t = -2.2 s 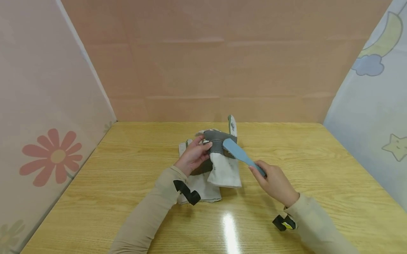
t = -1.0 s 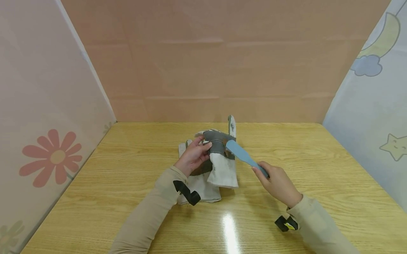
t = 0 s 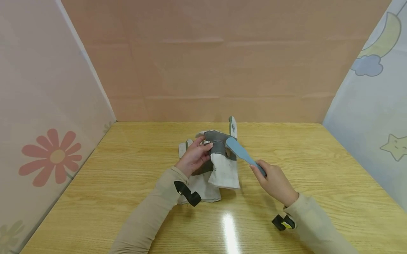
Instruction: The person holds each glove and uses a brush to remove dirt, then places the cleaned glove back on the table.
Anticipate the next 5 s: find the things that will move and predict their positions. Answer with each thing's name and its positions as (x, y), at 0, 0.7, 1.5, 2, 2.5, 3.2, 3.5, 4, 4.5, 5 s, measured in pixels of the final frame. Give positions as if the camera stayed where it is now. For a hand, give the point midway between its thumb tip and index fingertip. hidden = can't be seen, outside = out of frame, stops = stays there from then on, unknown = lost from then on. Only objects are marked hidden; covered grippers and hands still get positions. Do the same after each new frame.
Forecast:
light blue brush: (245, 155) (247, 150) (247, 153) (247, 147) (246, 150) (249, 149) (244, 151) (247, 153) (247, 148) (244, 152)

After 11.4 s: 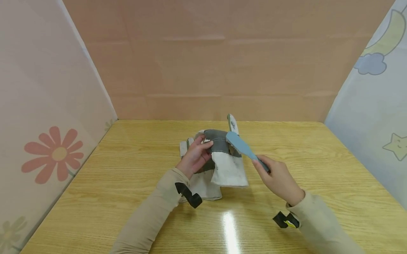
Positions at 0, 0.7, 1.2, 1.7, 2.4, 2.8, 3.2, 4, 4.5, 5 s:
right hand: (257, 162) (262, 162) (258, 163) (264, 162) (260, 166) (257, 163) (258, 168) (259, 165) (257, 171) (259, 170)

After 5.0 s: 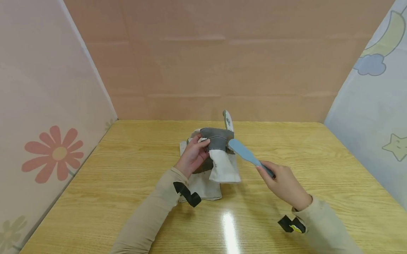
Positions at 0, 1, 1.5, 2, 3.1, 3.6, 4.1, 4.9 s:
brown clump of dirt: hidden (231, 148) (231, 148) hidden hidden hidden (247, 165) (247, 165)

